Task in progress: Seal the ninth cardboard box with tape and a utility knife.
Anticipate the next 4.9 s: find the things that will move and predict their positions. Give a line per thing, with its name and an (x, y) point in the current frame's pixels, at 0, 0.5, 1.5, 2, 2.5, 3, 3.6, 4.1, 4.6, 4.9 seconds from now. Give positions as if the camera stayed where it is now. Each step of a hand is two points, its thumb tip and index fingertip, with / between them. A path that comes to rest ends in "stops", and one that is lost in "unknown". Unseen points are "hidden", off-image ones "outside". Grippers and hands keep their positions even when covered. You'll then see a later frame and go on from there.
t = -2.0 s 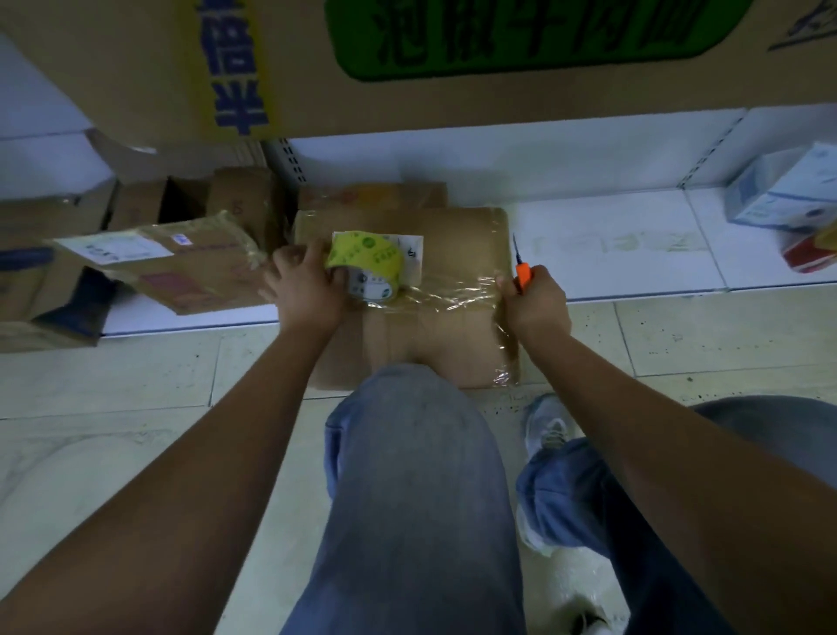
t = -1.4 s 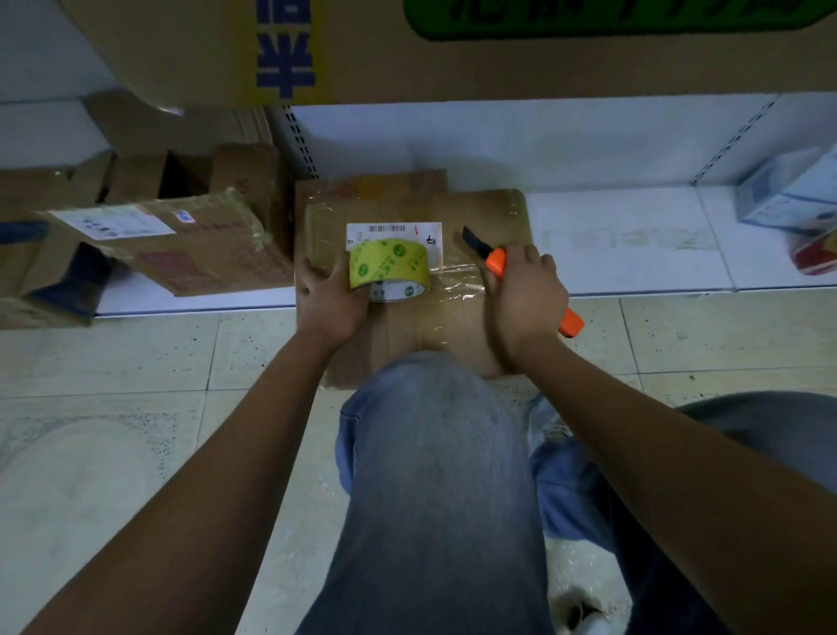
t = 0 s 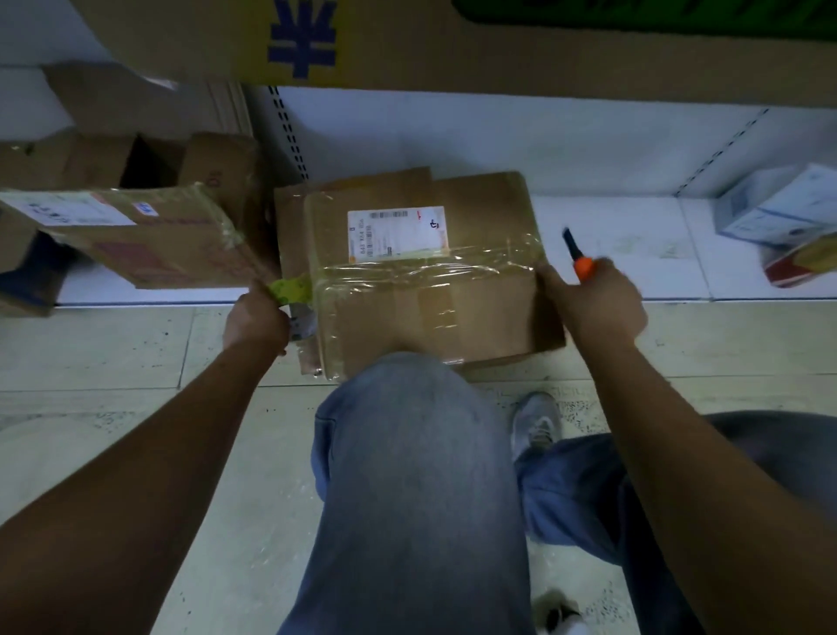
brown cardboard box with red sides and white label: (432, 272) (455, 227) (387, 185) (385, 182) (387, 189) (387, 189) (387, 189) (391, 182) (379, 186) (405, 213)
yellow-green tape roll: (293, 306) (358, 293) (394, 308) (395, 305) (393, 306) (392, 316) (387, 318) (343, 316) (325, 299) (418, 311)
orange utility knife: (583, 266) (577, 210) (452, 280) (438, 255) (426, 277) (442, 273) (482, 284) (411, 237) (393, 222) (601, 267)
left hand: (270, 321)/(264, 303) (374, 307)/(342, 306) (393, 285)/(382, 277) (397, 262)/(379, 276) (389, 284)/(384, 278) (395, 291)/(394, 287) (392, 272)/(392, 290) (338, 269)/(343, 272) (325, 248)/(331, 258) (443, 256)/(453, 259)
right hand: (538, 263)/(580, 283) (532, 211)/(586, 217) (404, 287)/(404, 225) (386, 246)/(408, 192) (416, 279)/(431, 260) (394, 261)/(430, 275) (478, 290)/(501, 284) (391, 258)/(402, 230) (390, 245)/(403, 227) (587, 288)/(600, 258)

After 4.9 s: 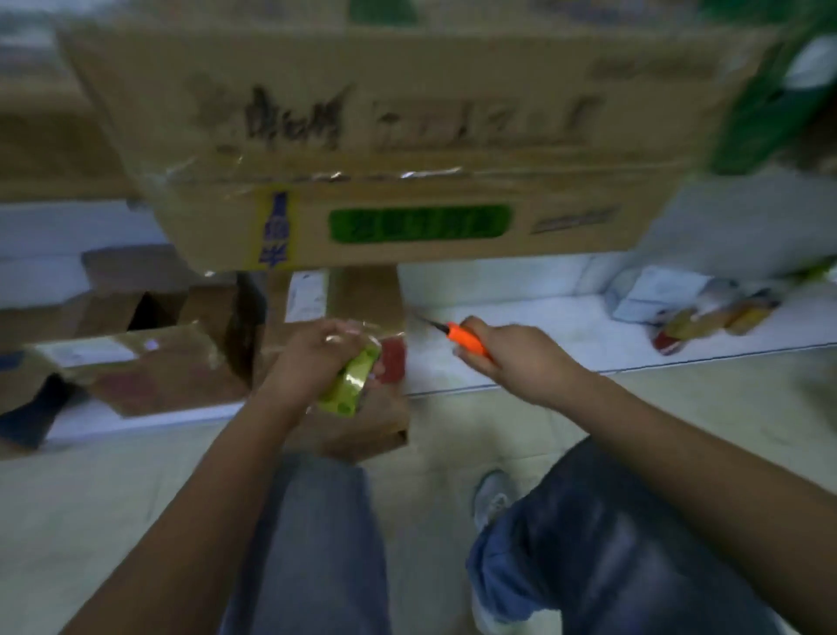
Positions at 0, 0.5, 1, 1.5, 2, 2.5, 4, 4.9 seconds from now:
yellow-green tape roll: (351, 376) (739, 287) outside (528, 227) (392, 386) (240, 367) (264, 344) (282, 376)
orange utility knife: (466, 339) outside outside outside hidden hidden hidden hidden
left hand: (363, 340)/(370, 342) (738, 228)/(725, 230) outside (508, 139)/(530, 150) (395, 392)/(390, 392) (248, 365)/(229, 366) (283, 348)/(274, 352) (306, 366)/(304, 366)
right hand: (456, 352)/(467, 334) outside outside (539, 118)/(551, 115) (409, 336)/(405, 346) (441, 335)/(439, 333) (419, 329)/(418, 333) (434, 312)/(437, 321)

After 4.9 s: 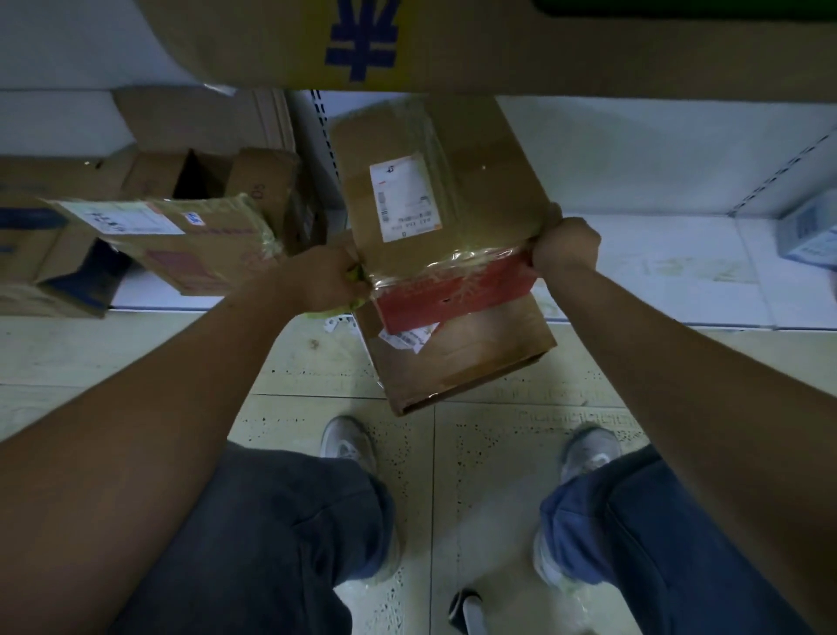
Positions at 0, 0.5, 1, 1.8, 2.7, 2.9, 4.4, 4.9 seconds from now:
brown cardboard box with red sides and white label: (442, 212) (418, 226) (409, 204) (401, 220) (527, 316) (527, 316) (396, 190) (390, 190)
yellow-green tape roll: (343, 291) (434, 359) (440, 322) (457, 314) (561, 497) (561, 497) (418, 315) (409, 325)
orange utility knife: hidden hidden hidden hidden hidden hidden (491, 205) (480, 254)
left hand: (375, 282)/(373, 282) (438, 337)/(430, 351) (453, 291)/(445, 304) (471, 312)/(445, 277) unknown
right hand: (552, 223)/(551, 237) (511, 244)/(535, 245) (475, 219)/(478, 265) (625, 229)/(639, 286) unknown

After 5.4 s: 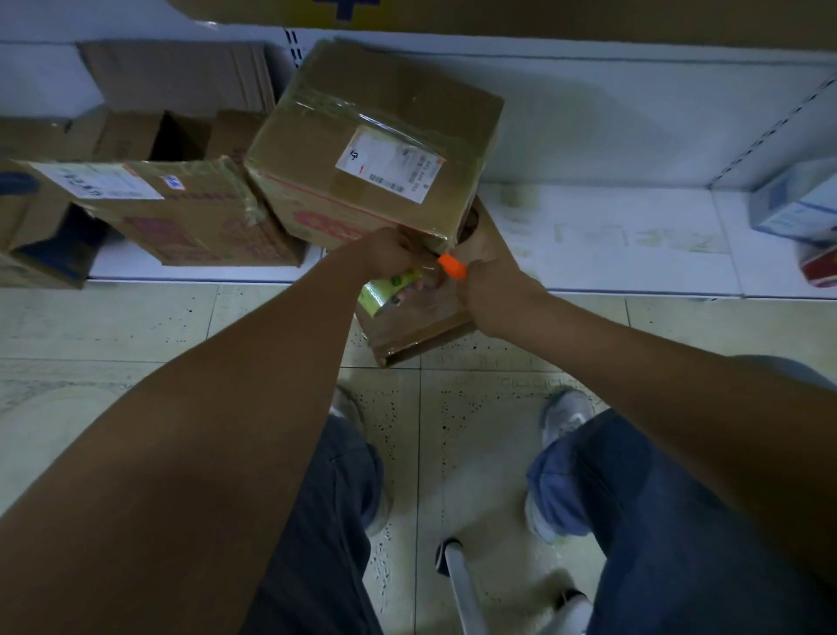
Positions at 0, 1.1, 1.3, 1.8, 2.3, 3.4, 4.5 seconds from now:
brown cardboard box with red sides and white label: (374, 154) (386, 166) (386, 161) (395, 158) (397, 154) (458, 180) (424, 192)
yellow-green tape roll: (390, 288) (256, 179) (256, 165) (260, 198) (241, 198) (251, 123) (320, 248)
orange utility knife: (452, 266) (449, 191) (450, 191) (506, 166) (551, 177) (547, 197) (514, 119)
left hand: (427, 259)/(426, 266) (237, 126)/(246, 150) (225, 113)/(237, 136) (256, 150)/(257, 161) (238, 146)/(246, 157) (292, 131)/(278, 100) (346, 226)/(346, 215)
right hand: (473, 283)/(469, 281) (441, 228)/(460, 189) (450, 220)/(466, 193) (495, 186)/(504, 203) (520, 179)/(540, 160) (491, 200)/(515, 218) (478, 160)/(491, 155)

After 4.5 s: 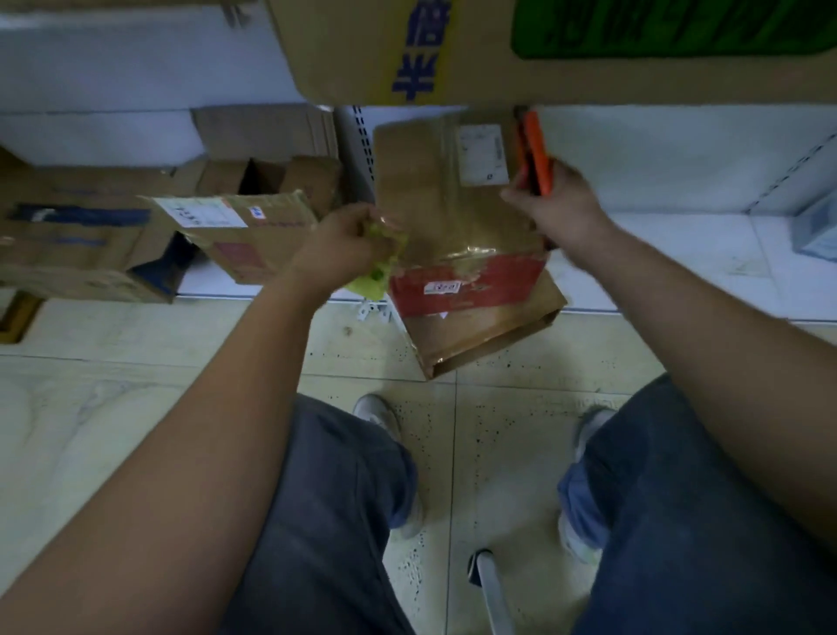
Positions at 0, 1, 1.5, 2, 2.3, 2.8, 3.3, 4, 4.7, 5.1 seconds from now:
brown cardboard box with red sides and white label: (460, 216) (465, 212) (465, 212) (465, 212) (481, 211) (480, 216) (503, 203) (521, 204) (517, 199) (517, 199)
yellow-green tape roll: (375, 259) (343, 265) (355, 264) (383, 270) (404, 286) (412, 293) (472, 311) (506, 305) (491, 314) (487, 309)
orange utility knife: (536, 154) (642, 209) (614, 221) (606, 227) (613, 207) (596, 211) (565, 239) (572, 245) (539, 303) (537, 311)
left hand: (396, 242)/(396, 233) (362, 275)/(349, 256) (363, 266)/(349, 253) (395, 261)/(383, 256) (436, 268)/(416, 262) (438, 275)/(421, 273) (500, 292)/(486, 291) (522, 299)/(507, 292) (512, 299)/(513, 284) (511, 296)/(509, 300)
right hand: (506, 188)/(517, 184) (608, 226)/(613, 235) (584, 235)/(586, 244) (570, 219)/(589, 246) (589, 202)/(590, 227) (578, 210)/(565, 238) (523, 237)/(549, 255) (560, 266)/(574, 268) (551, 333)/(549, 333) (555, 344)/(553, 343)

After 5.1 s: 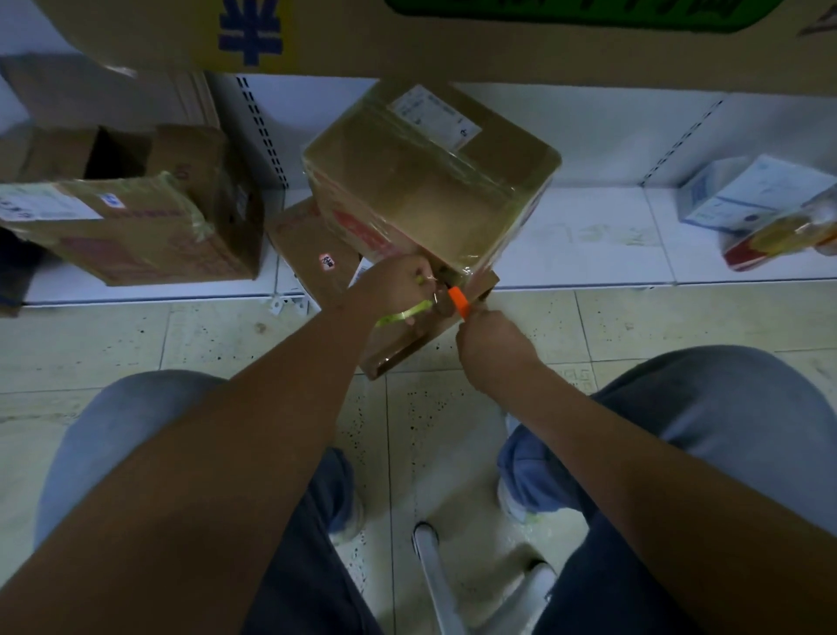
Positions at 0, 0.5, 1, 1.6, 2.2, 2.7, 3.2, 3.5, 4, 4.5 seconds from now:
brown cardboard box with red sides and white label: (429, 181) (431, 197) (432, 196) (414, 203) (414, 203) (414, 203) (421, 217) (424, 206) (419, 215) (388, 189)
yellow-green tape roll: (408, 304) (368, 304) (383, 318) (42, 273) outside hidden (202, 285) (274, 241) (284, 216) (249, 209)
orange utility knife: (459, 301) (482, 231) (458, 229) (278, 307) hidden hidden hidden hidden hidden hidden
left hand: (432, 287)/(430, 293) (396, 272)/(391, 277) (410, 264)/(408, 283) outside unknown
right hand: (479, 338)/(477, 336) (482, 262)/(495, 263) (440, 257)/(466, 263) (254, 336)/(290, 305) unknown

